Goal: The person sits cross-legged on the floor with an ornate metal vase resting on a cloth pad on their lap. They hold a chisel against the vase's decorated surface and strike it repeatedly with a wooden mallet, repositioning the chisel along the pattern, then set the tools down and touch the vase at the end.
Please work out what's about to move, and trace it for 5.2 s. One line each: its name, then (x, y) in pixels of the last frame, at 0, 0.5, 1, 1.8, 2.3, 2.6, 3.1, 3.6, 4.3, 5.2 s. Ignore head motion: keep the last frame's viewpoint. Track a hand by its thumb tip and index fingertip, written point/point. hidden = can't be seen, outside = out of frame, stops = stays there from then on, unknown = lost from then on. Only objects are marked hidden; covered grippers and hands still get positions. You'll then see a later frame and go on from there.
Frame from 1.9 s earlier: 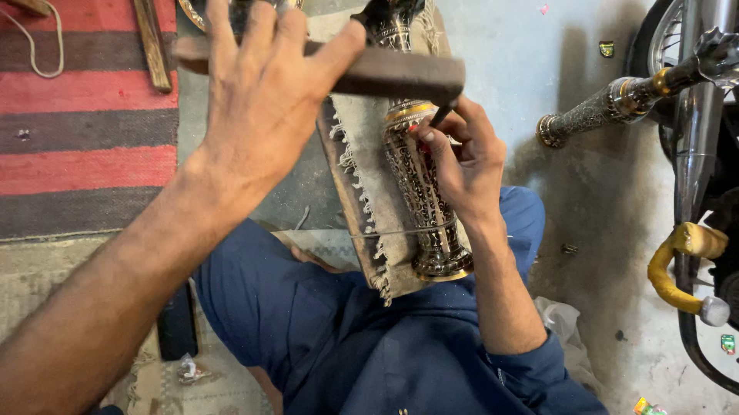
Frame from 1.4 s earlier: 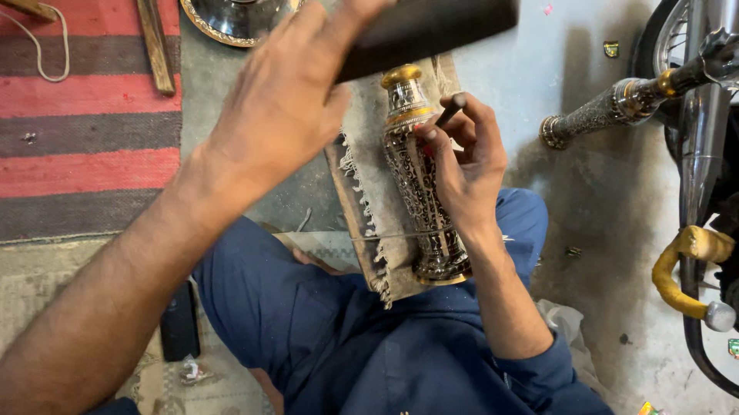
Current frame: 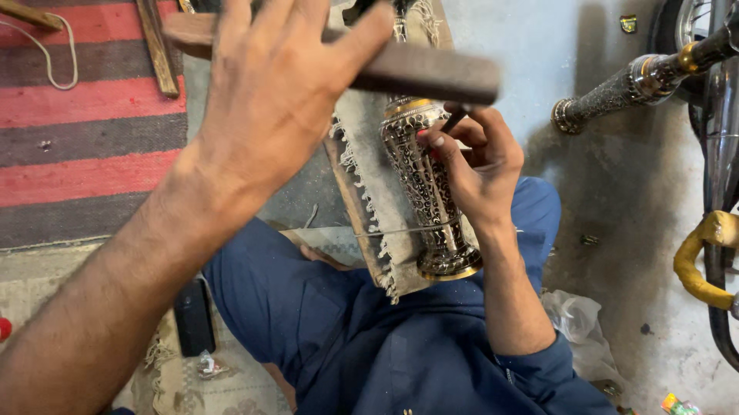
dark wooden mallet: (337, 58) (361, 65) (347, 61) (367, 41) (348, 62) (344, 64) (346, 66) (318, 157) (337, 103) (335, 105)
left hand: (323, 63)/(381, 17) (324, 93)/(348, 36) (332, 75)/(381, 22) (340, 74)/(375, 15) (341, 69)/(373, 14) (332, 73)/(375, 15) (335, 69)/(375, 10) (351, 182)/(343, 146) (313, 126)/(338, 65) (318, 113)/(351, 54)

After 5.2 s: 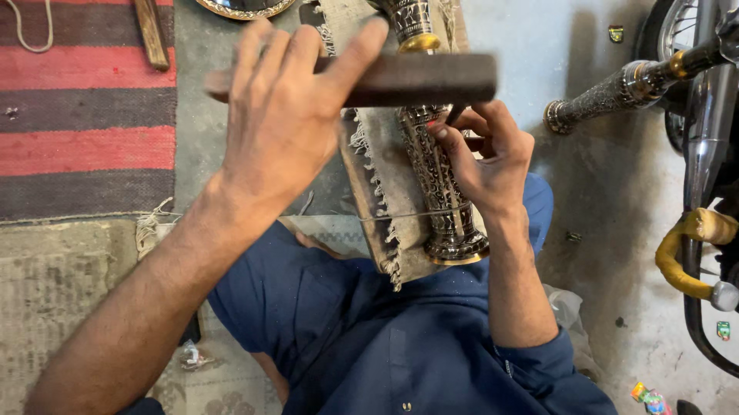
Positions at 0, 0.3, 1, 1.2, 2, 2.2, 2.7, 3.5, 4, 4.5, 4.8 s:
dark wooden mallet: (352, 82) (370, 63) (372, 61) (374, 68) (350, 67) (358, 62) (301, 205) (304, 168) (325, 144) (318, 135) (297, 140)
small metal chisel: (453, 116) (452, 115) (451, 116) (451, 116) (447, 116) (448, 113) (442, 100) (403, 105) stops
left hand: (332, 90)/(377, 27) (326, 94)/(369, 28) (343, 95)/(374, 18) (332, 91)/(371, 29) (322, 68)/(388, 20) (313, 74)/(369, 19) (322, 224)/(302, 195) (314, 192)/(288, 147) (314, 174)/(307, 106) (313, 164)/(300, 103) (315, 165)/(304, 102)
right hand: (444, 127)/(458, 96) (444, 129)/(456, 97) (443, 127)/(455, 98) (443, 128)/(451, 99) (439, 124)/(451, 101) (439, 127)/(454, 92) (441, 120)/(435, 80) (413, 126)/(396, 88) (413, 129)/(393, 91) stops

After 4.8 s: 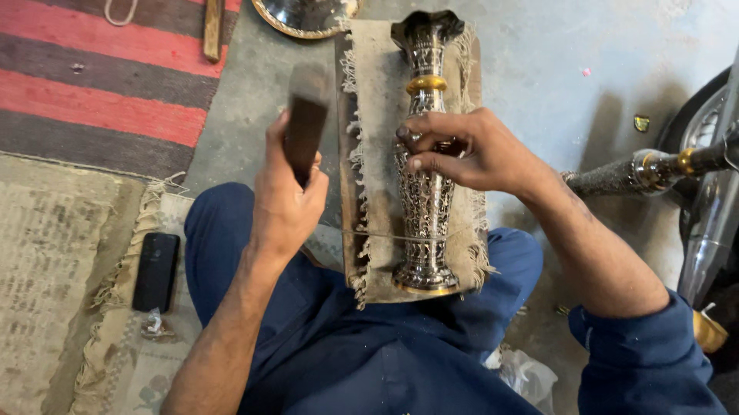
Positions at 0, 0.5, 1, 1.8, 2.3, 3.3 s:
dark wooden mallet: (301, 144) (332, 148) (325, 145) (312, 161) (317, 167) hidden
left hand: (314, 171)/(314, 111) (318, 163)/(315, 108) (313, 168)/(320, 111) (325, 181)/(312, 139) (309, 193)/(311, 140) (323, 310)/(316, 280)
right hand: (418, 163)/(403, 126) (417, 166)/(403, 128) (420, 166)/(403, 128) (414, 160)/(401, 122) (411, 154)/(392, 130) (428, 111)/(448, 69)

